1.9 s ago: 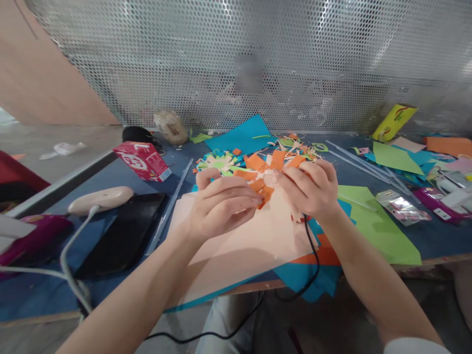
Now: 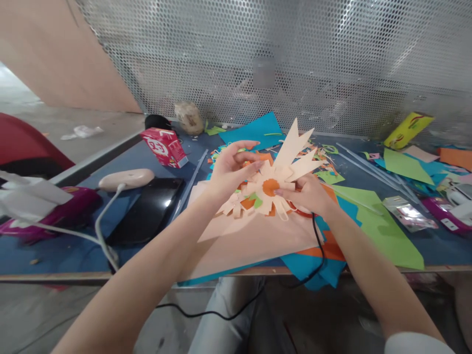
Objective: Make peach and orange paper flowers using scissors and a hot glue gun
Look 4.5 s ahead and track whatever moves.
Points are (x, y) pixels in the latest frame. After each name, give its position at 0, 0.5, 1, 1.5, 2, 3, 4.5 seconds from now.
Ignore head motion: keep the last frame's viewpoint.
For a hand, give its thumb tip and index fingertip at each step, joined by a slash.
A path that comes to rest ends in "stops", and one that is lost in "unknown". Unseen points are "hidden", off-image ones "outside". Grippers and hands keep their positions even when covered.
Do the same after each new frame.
peach paper flower with orange centre and ribbon tails: (284, 195) (271, 188) (270, 187) (268, 183) (265, 151) (269, 168) (273, 170)
orange looped paper flower: (262, 159) (261, 159) (261, 159) (260, 158) (264, 138) (270, 155) (278, 156)
left hand: (266, 162)/(258, 146) (264, 164)/(259, 150) (266, 171)/(258, 150) (259, 158)/(251, 144) (257, 162)/(246, 151) (246, 143)/(255, 152) (265, 168)/(254, 152)

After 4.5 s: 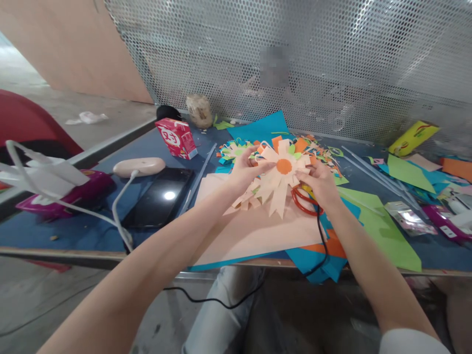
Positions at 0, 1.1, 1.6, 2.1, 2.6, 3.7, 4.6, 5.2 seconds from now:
peach paper flower with orange centre and ribbon tails: (284, 167) (269, 151) (264, 151) (263, 151) (279, 167) (282, 167) (278, 161) (274, 152)
orange looped paper flower: (288, 154) (274, 138) (268, 138) (266, 139) (284, 153) (287, 154) (283, 149) (278, 139)
yellow hot glue gun: (308, 191) (308, 191) (307, 174) (319, 172) (330, 176) stops
left hand: (275, 165)/(264, 149) (261, 152)/(250, 151) (255, 152)/(246, 150) (254, 151)/(243, 147) (272, 164)/(261, 154) (272, 165)/(260, 156) (269, 163)/(257, 155) (265, 158)/(252, 153)
right hand: (293, 173)/(298, 164) (324, 154)/(322, 161) (305, 180)/(311, 188) (322, 171)/(327, 179) (288, 176)/(295, 163) (298, 175)/(298, 165) (300, 179)/(299, 162) (300, 174)/(301, 166)

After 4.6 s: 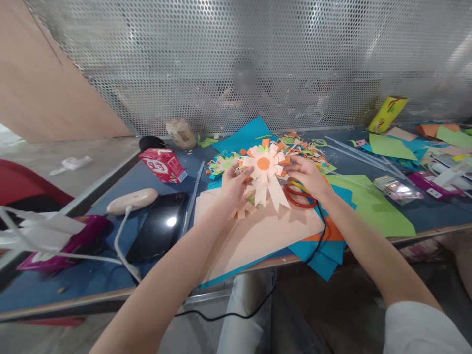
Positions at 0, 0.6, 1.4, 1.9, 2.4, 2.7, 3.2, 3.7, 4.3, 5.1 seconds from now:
peach paper flower with orange centre and ribbon tails: (263, 164) (258, 157) (261, 158) (260, 157) (251, 156) (255, 157) (258, 159) (260, 161) (259, 159) (251, 155)
orange looped paper flower: (265, 151) (258, 144) (263, 149) (262, 147) (250, 146) (253, 147) (257, 148) (260, 149) (258, 147) (249, 142)
left hand: (255, 168)/(243, 163) (250, 164)/(238, 163) (255, 166)/(247, 167) (256, 167)/(244, 166) (246, 163)/(235, 162) (249, 165)/(238, 163) (252, 166)/(241, 165) (253, 167)/(243, 166) (253, 166)/(242, 166) (243, 162)/(235, 162)
right hand: (288, 176)/(284, 160) (287, 171)/(286, 164) (276, 181)/(270, 170) (274, 179)/(280, 163) (284, 170)/(291, 159) (284, 171)/(288, 158) (285, 172)/(285, 165) (286, 170)/(291, 163) (292, 166)/(297, 159) (300, 213)/(290, 206)

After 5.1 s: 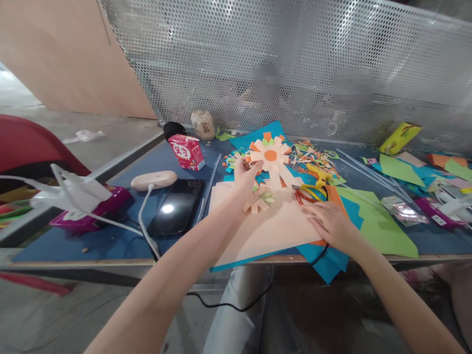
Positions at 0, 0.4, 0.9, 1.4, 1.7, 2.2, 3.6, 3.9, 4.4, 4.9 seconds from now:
right hand: (310, 218)/(300, 210) (305, 217)/(294, 209) (308, 227)/(295, 220) (317, 236)/(302, 231) (332, 240)/(315, 229) (336, 260)/(319, 248) (348, 262)/(340, 245) (347, 266)/(337, 248) (350, 268)/(338, 247) (351, 266)/(339, 246)

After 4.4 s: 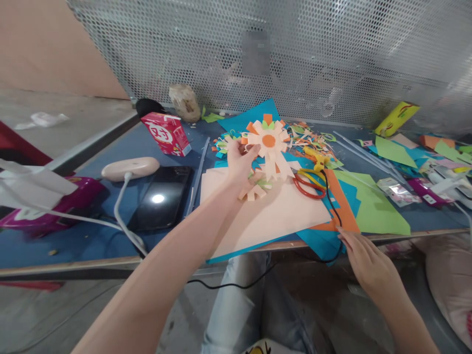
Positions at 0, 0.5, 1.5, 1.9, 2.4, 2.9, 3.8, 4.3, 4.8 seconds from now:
peach paper flower with orange centre and ribbon tails: (268, 142) (269, 142) (271, 144) (271, 142) (274, 143) (285, 151) (289, 153) (287, 154) (294, 147)
orange looped paper flower: (268, 130) (269, 131) (271, 132) (271, 131) (274, 131) (288, 137) (291, 140) (288, 142) (296, 135)
left hand: (260, 145)/(250, 142) (259, 146)/(251, 142) (261, 147)/(252, 143) (261, 146)/(252, 142) (264, 147)/(255, 143) (274, 148)/(265, 146) (276, 155)/(263, 145) (280, 161)/(265, 146) (280, 157)/(269, 147)
right hand: (348, 249)/(338, 230) (350, 247)/(339, 229) (358, 248)/(354, 232) (349, 253)/(330, 237) (338, 235)/(322, 224) (293, 152)/(298, 150) (295, 161)/(301, 160) (294, 159)/(299, 159) (300, 154)/(302, 155)

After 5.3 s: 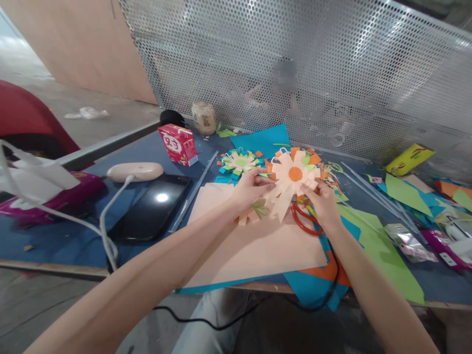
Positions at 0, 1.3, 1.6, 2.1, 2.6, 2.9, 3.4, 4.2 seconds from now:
peach paper flower with orange centre and ribbon tails: (295, 175) (313, 169) (315, 168) (300, 173) (287, 179) (290, 180) (296, 174) (304, 168)
orange looped paper flower: (299, 164) (318, 162) (321, 162) (304, 163) (291, 168) (293, 169) (300, 163) (311, 159)
left hand: (279, 187)/(269, 174) (285, 207)/(285, 193) (277, 230)/(275, 227) (258, 160)/(258, 164) (278, 183)/(271, 184) (273, 176)/(273, 180) (272, 181)/(270, 175) (248, 152)/(247, 156)
right hand: (300, 185)/(302, 184) (315, 178)/(317, 180) (319, 176)/(320, 178) (307, 182)/(308, 183) (298, 189)/(302, 181) (299, 188)/(303, 185) (305, 182)/(309, 179) (315, 177)/(316, 174)

